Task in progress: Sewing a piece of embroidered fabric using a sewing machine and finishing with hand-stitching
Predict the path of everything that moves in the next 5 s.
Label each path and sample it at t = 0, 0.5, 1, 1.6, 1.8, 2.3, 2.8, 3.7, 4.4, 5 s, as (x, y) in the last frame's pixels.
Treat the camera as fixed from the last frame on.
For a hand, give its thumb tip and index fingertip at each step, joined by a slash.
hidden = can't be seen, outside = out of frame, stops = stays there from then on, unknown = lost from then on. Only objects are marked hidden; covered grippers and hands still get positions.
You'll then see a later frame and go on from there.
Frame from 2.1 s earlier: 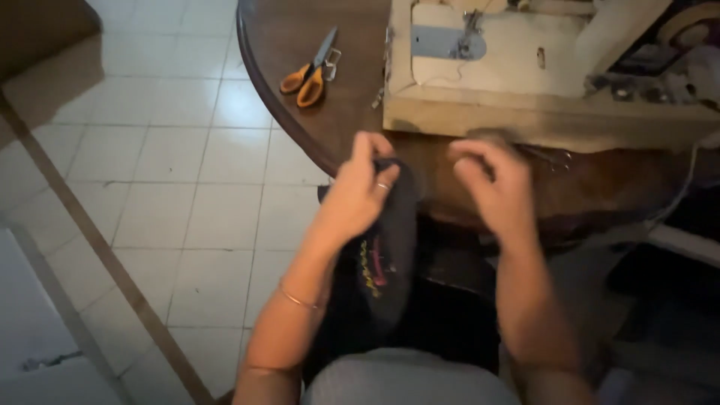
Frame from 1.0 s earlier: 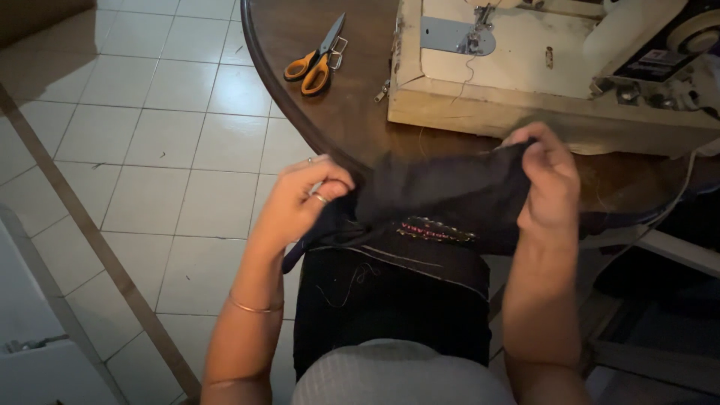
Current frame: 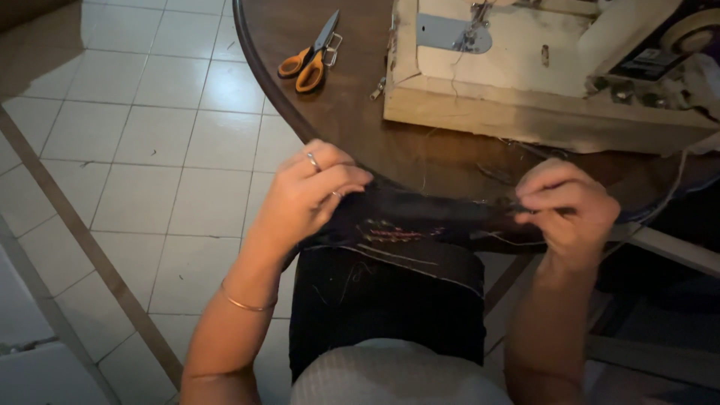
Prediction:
dark embroidered fabric piece: (425, 218) (426, 203) (418, 214) (426, 208) (425, 203) (402, 209) (397, 183) (395, 190) (376, 181) (417, 191)
left hand: (356, 178)/(364, 182) (340, 168)/(336, 173) (314, 165)/(326, 176) (327, 164)/(334, 169) (332, 155)/(343, 158) (437, 160)/(434, 139) (409, 114)/(404, 124) (404, 114)/(396, 135) (374, 106)/(347, 129) (423, 135)/(427, 147)
right hand: (510, 209)/(527, 202) (527, 173)/(537, 160) (520, 217)/(536, 218) (524, 214)/(537, 207) (522, 187)/(532, 178) (449, 153)/(469, 121) (448, 165)/(443, 165) (501, 156)/(499, 155) (693, 257)/(693, 252) (465, 163)/(472, 143)

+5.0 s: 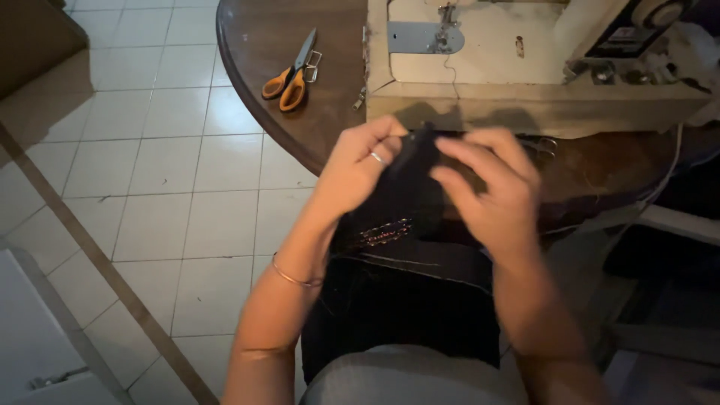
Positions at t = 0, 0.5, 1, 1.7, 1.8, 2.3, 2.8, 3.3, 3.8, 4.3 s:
dark embroidered fabric piece: (396, 197) (399, 207) (406, 209) (395, 213) (387, 194) (360, 166) (354, 168) (361, 136) (373, 129) (380, 130)
left hand: (396, 141)/(402, 152) (416, 154)/(419, 165) (422, 166)/(408, 175) (378, 157)/(368, 170) (359, 142)/(351, 155) (352, 104)/(355, 116) (369, 100)/(355, 114) (375, 47)/(359, 62) (388, 36)/(372, 52) (376, 34)/(352, 54)
right hand: (439, 164)/(443, 144) (434, 163)/(437, 171) (528, 144)/(524, 158) (677, 92)/(658, 97) (701, 90)/(673, 107) (401, 172)/(404, 147) (451, 119)/(447, 137) (460, 140)/(442, 139) (444, 129)/(433, 118) (456, 110)/(447, 112)

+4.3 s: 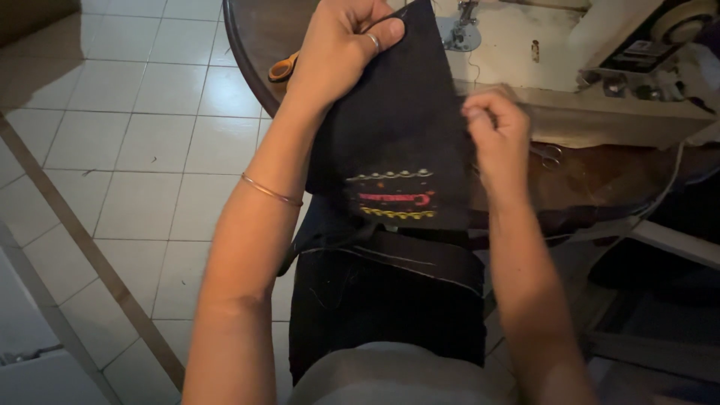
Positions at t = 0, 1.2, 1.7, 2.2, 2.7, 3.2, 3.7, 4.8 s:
dark embroidered fabric piece: (394, 126) (383, 119) (405, 121) (403, 125) (402, 137) (402, 170) (395, 188) (391, 192)
left hand: (400, 27)/(374, 45) (405, 3)/(386, 12) (432, 14)/(397, 19) (425, 21)/(410, 35) (416, 38)/(402, 51) (428, 119)/(458, 68) (412, 131)/(415, 124) (405, 137)/(407, 124)
right hand: (471, 112)/(462, 114) (469, 182)/(467, 191) (465, 106)/(457, 96) (483, 108)/(478, 86) (471, 115)/(462, 104) (465, 121)/(457, 126) (512, 132)/(509, 132) (471, 126)/(465, 130)

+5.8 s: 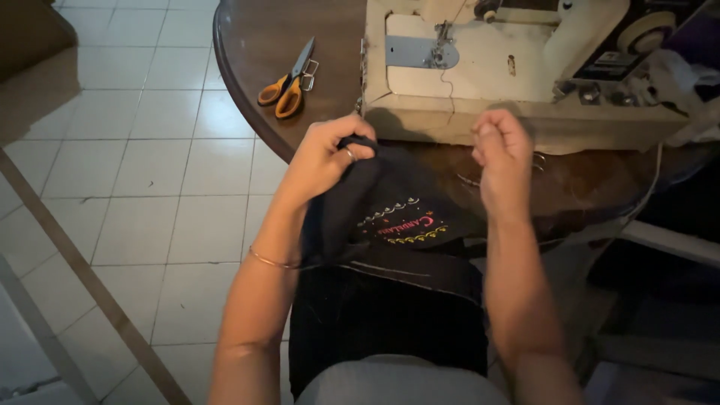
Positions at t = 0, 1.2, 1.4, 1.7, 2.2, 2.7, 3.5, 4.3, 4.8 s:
dark embroidered fabric piece: (380, 200) (387, 207) (386, 209) (386, 210) (378, 210) (390, 211) (380, 219) stops
left hand: (375, 148)/(375, 142) (391, 162)/(391, 155) (390, 165)/(390, 159) (389, 165)/(389, 158) (387, 158)/(385, 155) (397, 165)/(388, 166) (361, 163)/(350, 170) (388, 178)/(378, 182) (403, 187)/(381, 178)
right hand: (482, 127)/(475, 128) (414, 151)/(405, 156) (423, 146)/(412, 150) (424, 160)/(416, 167) (437, 162)/(429, 154) (426, 153)/(417, 157) (483, 167)/(497, 177) (402, 179)/(394, 191) (406, 204)/(416, 166)

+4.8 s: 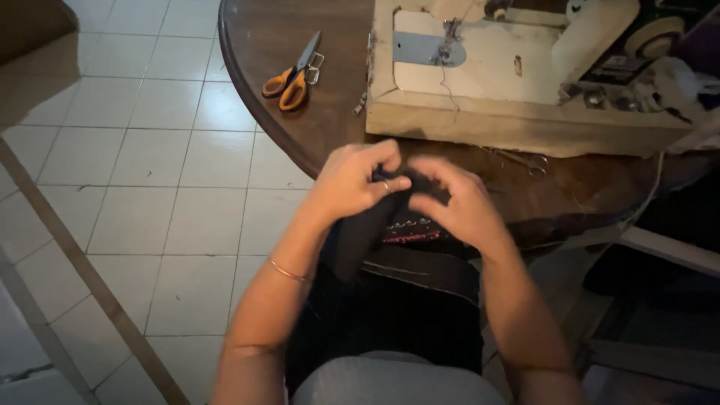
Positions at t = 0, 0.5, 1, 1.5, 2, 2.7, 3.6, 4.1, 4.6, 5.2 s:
dark embroidered fabric piece: (382, 219) (370, 184) (398, 224) (403, 235) (409, 245) (408, 249) (409, 240) (413, 234) (406, 238) (390, 240)
left hand: (408, 185)/(386, 175) (308, 126)/(316, 113) (420, 200)/(416, 203) (431, 197)/(422, 213) (433, 210)/(423, 226) (435, 214)/(419, 232) (435, 214)/(427, 222) (430, 210)/(429, 214) (430, 220)/(430, 220) (402, 225)/(399, 219)
right hand: (409, 202)/(421, 165) (457, 191)/(452, 194) (477, 174)/(478, 159) (447, 183)/(446, 183) (448, 187)/(451, 193) (442, 199)/(446, 202) (518, 159)/(516, 158) (485, 196)/(480, 199) (493, 194)/(485, 197) (532, 153)/(530, 150)

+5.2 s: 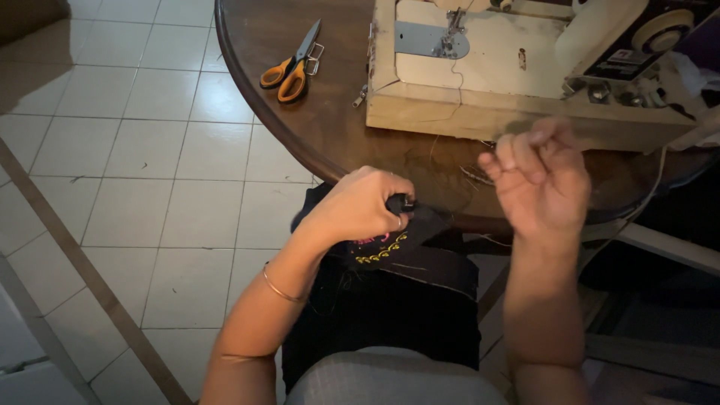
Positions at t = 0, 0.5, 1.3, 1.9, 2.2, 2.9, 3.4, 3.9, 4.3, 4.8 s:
dark embroidered fabric piece: (391, 234) (394, 229) (383, 226) (394, 227) (406, 225) (404, 225) (393, 227) (388, 231) (393, 236) (408, 228)
small metal scissors: (535, 155) (535, 155) (535, 155) (535, 155) (531, 153) (557, 169) (448, 187) (432, 207) (435, 233) (460, 251)
left hand: (404, 219)/(400, 213) (408, 204)/(404, 197) (391, 189)/(401, 189) (407, 199)/(409, 202) (412, 194)/(415, 195) (412, 191)/(416, 189) (412, 193)/(414, 191) (406, 187)/(402, 196) (413, 198)/(413, 202) (421, 224)/(421, 216)
right hand: (538, 147)/(537, 144) (444, 187)/(434, 186) (441, 216)/(450, 174) (524, 162)/(521, 149) (532, 167)/(528, 142) (490, 165)/(485, 156) (431, 192)/(430, 187) (430, 199)/(425, 196) (422, 262)/(418, 244) (477, 295)/(432, 261)

